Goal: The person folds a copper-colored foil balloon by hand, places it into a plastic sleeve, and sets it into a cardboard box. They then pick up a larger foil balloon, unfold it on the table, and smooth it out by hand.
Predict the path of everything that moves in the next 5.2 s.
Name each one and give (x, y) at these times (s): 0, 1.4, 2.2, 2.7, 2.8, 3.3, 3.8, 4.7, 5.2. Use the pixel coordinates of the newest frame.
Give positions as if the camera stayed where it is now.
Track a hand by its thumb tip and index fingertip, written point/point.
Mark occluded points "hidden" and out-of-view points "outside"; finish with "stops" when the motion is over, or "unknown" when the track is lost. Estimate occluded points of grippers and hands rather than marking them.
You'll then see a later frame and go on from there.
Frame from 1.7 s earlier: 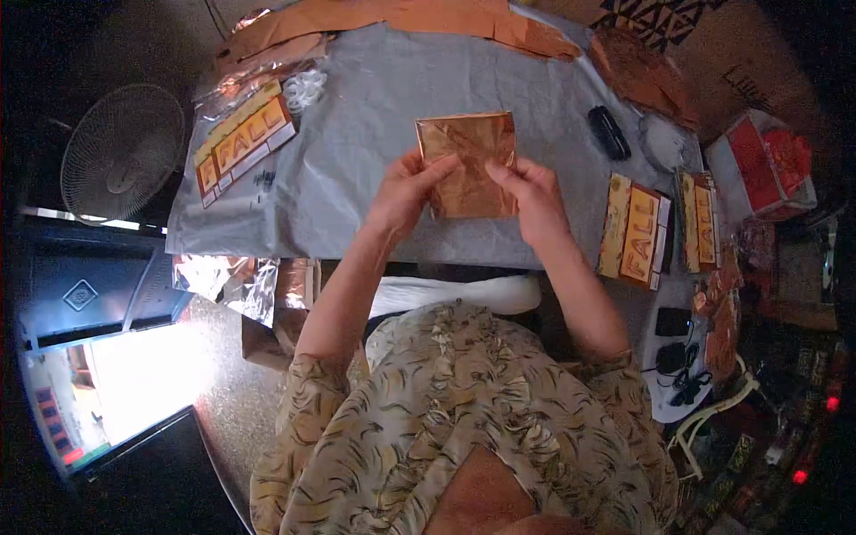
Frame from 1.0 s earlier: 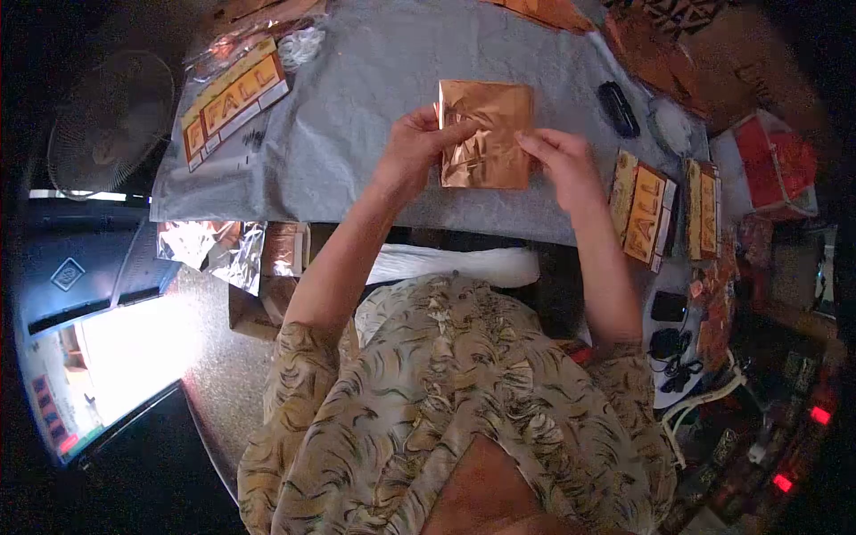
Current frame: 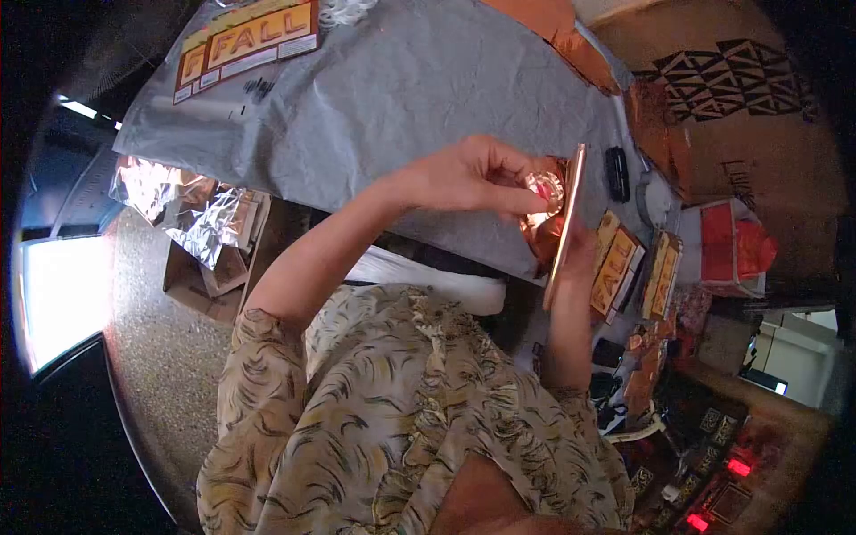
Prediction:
folded copper foil balloon: (562, 225) (614, 365) (619, 379) (609, 307) (584, 267) (514, 158) (530, 167) (561, 194) (535, 203)
FALL printed cardboard backing card: (614, 267) (614, 267) (629, 296) (546, 167) (497, 153) (467, 168) stops
small white ribbon coil: hidden hidden hidden hidden hidden hidden outside (461, 84) (479, 153)
left hand: (540, 211)/(539, 214) (635, 302)/(648, 301) (658, 292)/(664, 294) (536, 125)/(528, 120) (468, 111)/(458, 108) (404, 94)/(398, 84) outside (478, 86)/(472, 81) (436, 178)/(431, 131)
right hand: (571, 219)/(548, 199) (629, 375)/(637, 359) (628, 385)/(634, 373) (617, 320)/(623, 300) (598, 284)/(598, 264) (541, 177)/(531, 168) (553, 189)/(544, 176) (577, 219)/(567, 202) (558, 226)/(549, 210)

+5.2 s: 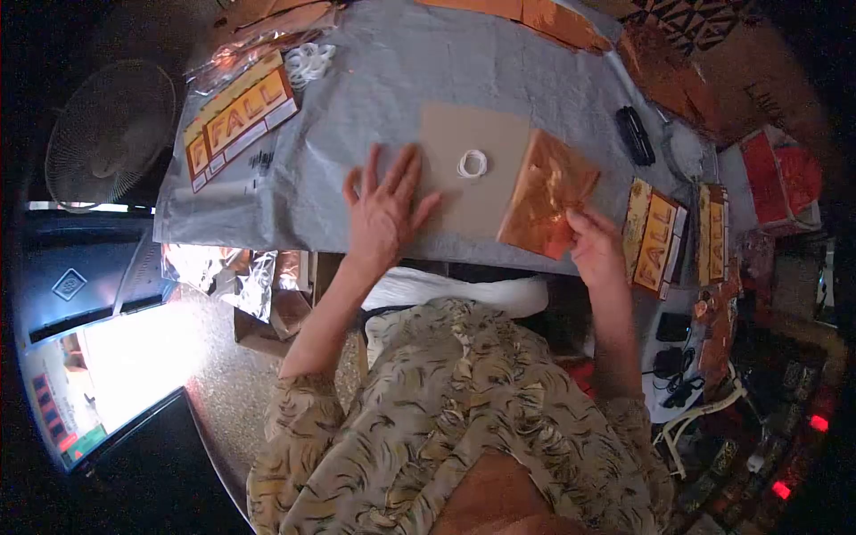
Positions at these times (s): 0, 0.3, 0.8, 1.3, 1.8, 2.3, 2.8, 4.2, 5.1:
folded copper foil balloon: (547, 195) (485, 180) (478, 179) (478, 177) (474, 178) (479, 178) (491, 173) (475, 168) hidden
left hand: (438, 200)/(419, 157) (428, 209)/(416, 178) (479, 210)/(481, 154) (477, 211)/(475, 151) (458, 220)/(447, 138) (456, 222)/(447, 128) (500, 217)/(517, 151) (498, 209)/(511, 151) unknown
right hand: (575, 213)/(563, 199) (517, 184)/(512, 190) (506, 184)/(508, 191) (506, 198)/(497, 148) (497, 210)/(496, 149) (501, 225)/(499, 149) (496, 223)/(502, 151) (628, 90)/(628, 77) (515, 106)/(509, 101)

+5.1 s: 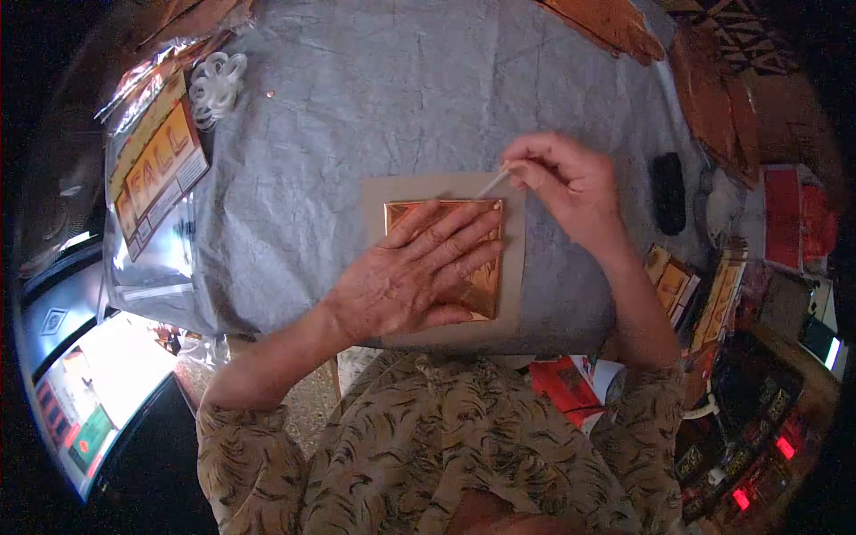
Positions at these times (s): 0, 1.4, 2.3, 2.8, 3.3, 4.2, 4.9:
folded copper foil balloon: hidden (446, 274) (452, 276) (446, 269) (452, 278) (454, 277) (557, 323)
FALL printed cardboard backing card: (443, 259) (443, 259) (443, 259) (443, 259) (443, 259) (465, 258) (474, 355)
right hand: (518, 164)/(509, 153) (528, 248)/(499, 219) (500, 308)/(494, 226) (501, 308)/(495, 227) (500, 299)/(507, 225) (508, 269)/(504, 261) (531, 332)/(508, 253)

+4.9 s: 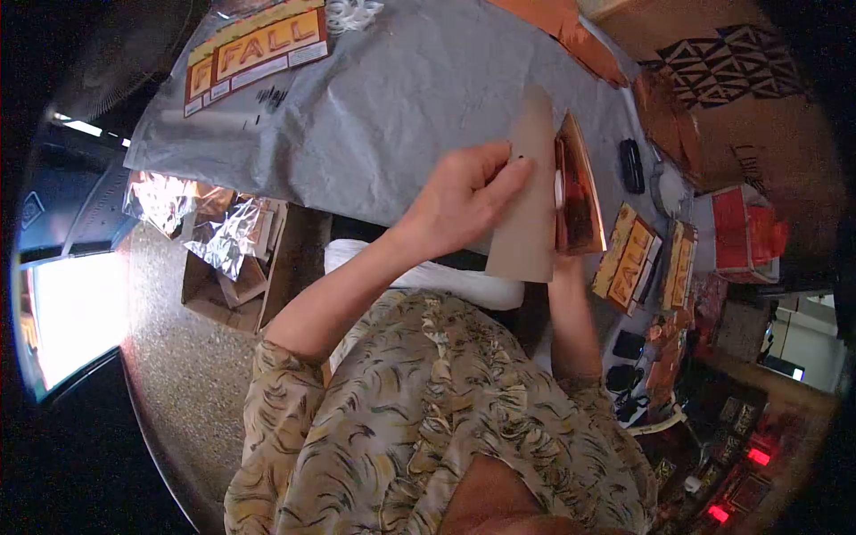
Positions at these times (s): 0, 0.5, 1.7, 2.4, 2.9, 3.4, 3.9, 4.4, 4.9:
folded copper foil balloon: (578, 185) (551, 226) (600, 254) (574, 260) (565, 250) (531, 206) (527, 173) (513, 155) (506, 150)
FALL printed cardboard backing card: (530, 194) (560, 229) (597, 254) (569, 261) (561, 253) (525, 211) (520, 178) (504, 162) (499, 158)
left hand: (524, 167)/(503, 186) (545, 202)/(530, 209) (652, 172)/(651, 163) (668, 185)/(664, 183) (624, 221)/(632, 219) (442, 132)/(449, 123) (233, 96)/(234, 81) (217, 133)/(213, 112) (209, 153)/(209, 142)
right hand: (564, 185)/(544, 144) (580, 242)/(570, 236) (617, 275)/(611, 268) (590, 286)/(586, 284) (589, 267)/(581, 258) (561, 227)/(553, 225) (559, 195)/(551, 189) (537, 177)/(530, 172) (533, 169)/(524, 163)

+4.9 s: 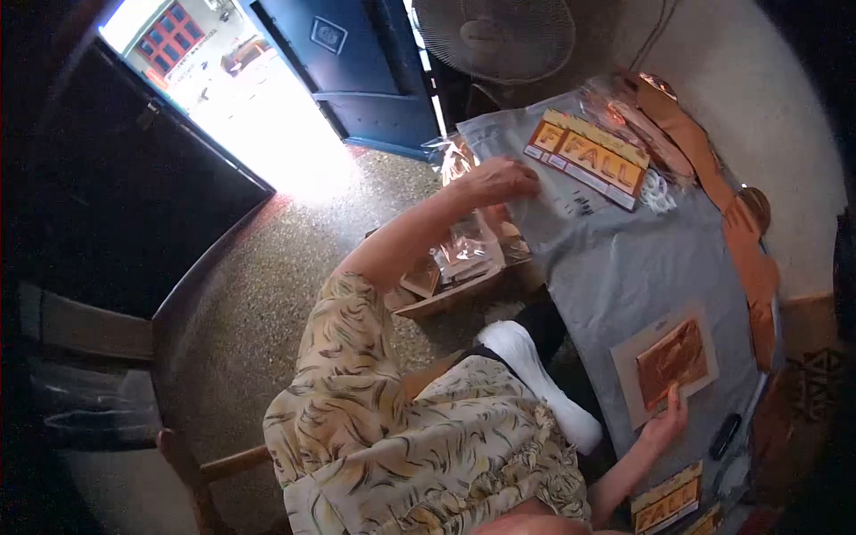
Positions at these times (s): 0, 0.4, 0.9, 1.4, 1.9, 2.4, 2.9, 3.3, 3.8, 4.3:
folded copper foil balloon: (671, 364) (674, 365) (675, 387) (673, 429) (658, 427) (646, 421) (661, 409) (661, 404) (658, 395) (655, 384)
FALL printed cardboard backing card: (665, 365) (666, 368) (668, 388) (669, 427) (655, 426) (643, 421) (656, 410) (656, 406) (656, 396) (651, 385)
clear plastic sleeve with warning text: (562, 194) (565, 187) (599, 176) (658, 309) (660, 316) (658, 314) (648, 326) (638, 328) stops
left hand: (529, 196)/(534, 191) (547, 166)/(543, 155) (626, 121)/(624, 128) (666, 368)/(665, 359) (643, 365)/(652, 346) (645, 357)/(650, 346) (645, 374)/(642, 365) stops
right hand: (677, 387)/(673, 381) (678, 388)/(676, 383) (679, 413)/(678, 406) (672, 456)/(676, 449) (662, 452)/(665, 443) (654, 444)/(653, 437) (668, 433)/(666, 427) (670, 426)/(670, 419) (668, 417)/(667, 412) (665, 405)/(660, 402)

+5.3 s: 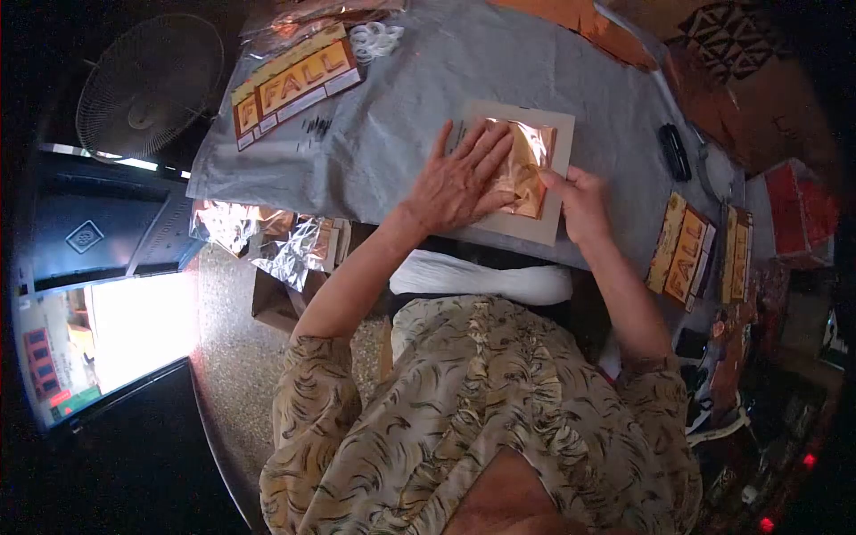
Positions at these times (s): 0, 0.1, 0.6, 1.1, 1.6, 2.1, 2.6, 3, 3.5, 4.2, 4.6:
folded copper foil balloon: (515, 167) (506, 165) (527, 138) (524, 158) (517, 157) (531, 149) (536, 156) (525, 160) stops
FALL printed cardboard backing card: (512, 171) (505, 171) (526, 143) (522, 162) (517, 162) (529, 155) (535, 160) (526, 164) stops
clear plastic sleeve with warning text: (452, 151) (453, 150) (485, 125) (486, 150) (493, 153) (507, 147) (520, 154) (508, 159) stops
left hand: (512, 198)/(509, 135) (513, 199)/(510, 135) (449, 137)/(413, 87) (481, 152)/(517, 129) (555, 206)/(557, 172) (501, 174)/(498, 149) (490, 168)/(490, 105) (475, 185)/(474, 103) (470, 186)/(466, 107) (468, 193)/(474, 109) (464, 200)/(469, 105)
right hand: (543, 172)/(538, 170) (536, 170)/(530, 170) (562, 157)/(556, 151) (567, 177)/(557, 167) (565, 176)/(550, 166) (575, 167)/(563, 159) (573, 166)/(564, 162) (562, 164)/(554, 161) (588, 164)/(569, 157) stops

